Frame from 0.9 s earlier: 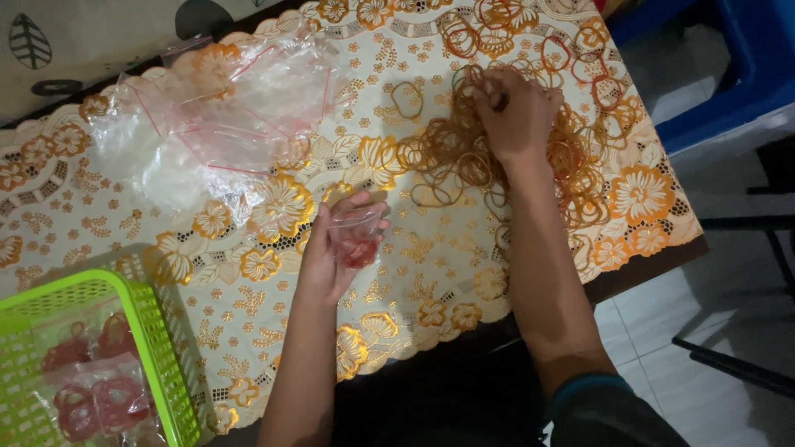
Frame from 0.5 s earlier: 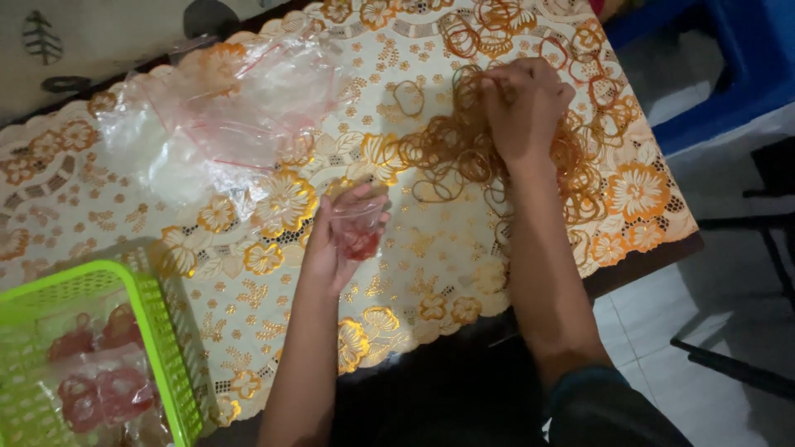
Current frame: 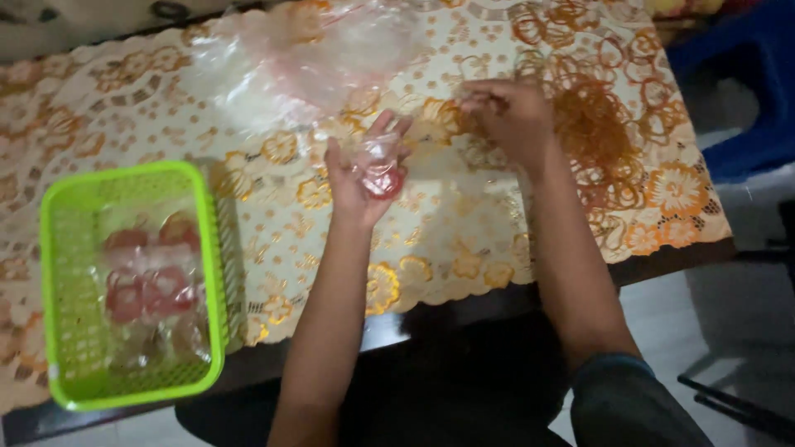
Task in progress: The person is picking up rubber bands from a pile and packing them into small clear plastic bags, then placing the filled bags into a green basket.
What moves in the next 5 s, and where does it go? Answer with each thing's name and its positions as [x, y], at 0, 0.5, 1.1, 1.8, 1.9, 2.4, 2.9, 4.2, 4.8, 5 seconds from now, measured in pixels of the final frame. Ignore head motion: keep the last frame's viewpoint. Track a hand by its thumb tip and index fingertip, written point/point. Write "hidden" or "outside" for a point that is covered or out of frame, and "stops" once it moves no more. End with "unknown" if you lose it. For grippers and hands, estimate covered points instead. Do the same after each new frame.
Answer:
small clear bag of red rubber bands: [380, 169] [385, 194] [384, 199] [383, 212] [384, 215] [384, 220] [381, 222] [400, 199] [404, 202] [410, 203]
red rubber band: [470, 102] [411, 145] [418, 188] [440, 120] [422, 136] [387, 181] [384, 185] [410, 155] hidden hidden
left hand: [333, 138]/[392, 113] [352, 163]/[402, 134] [349, 163]/[402, 138] [346, 160]/[407, 149] [336, 158]/[404, 153] [342, 164]/[409, 155] [343, 160]/[412, 152] [397, 172]/[426, 175] [407, 172]/[412, 211] [417, 170]/[423, 203]
right hand: [468, 107]/[461, 92] [418, 145]/[410, 127] [425, 187]/[423, 198] [433, 131]/[429, 145] [414, 149]/[418, 163] [384, 188]/[379, 184] [384, 182]/[376, 188] [407, 167]/[410, 183] [415, 188]/[409, 189] [411, 221]/[418, 210]

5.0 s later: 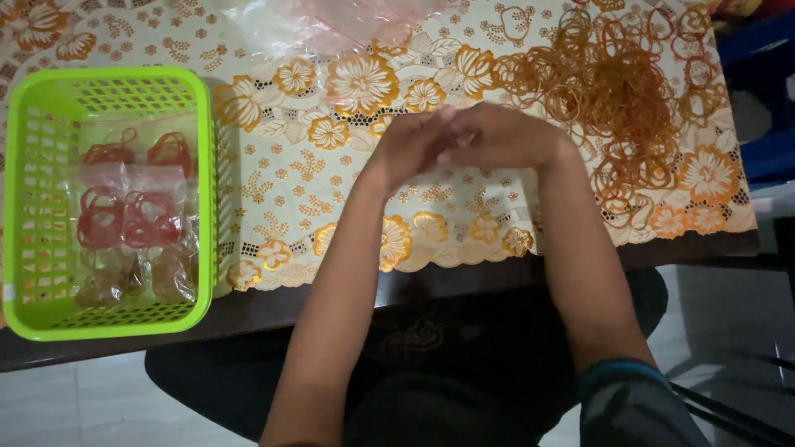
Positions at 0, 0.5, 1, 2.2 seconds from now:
small clear bag of red rubber bands: [440, 145] [450, 143] [529, 131] [522, 138]
left hand: [454, 105]/[453, 147] [430, 90]/[480, 104] [517, 72]/[574, 108] [512, 80]/[563, 115]
right hand: [440, 165]/[444, 157] [553, 68]/[538, 55] [661, 116]/[655, 117] [616, 95]/[613, 74]

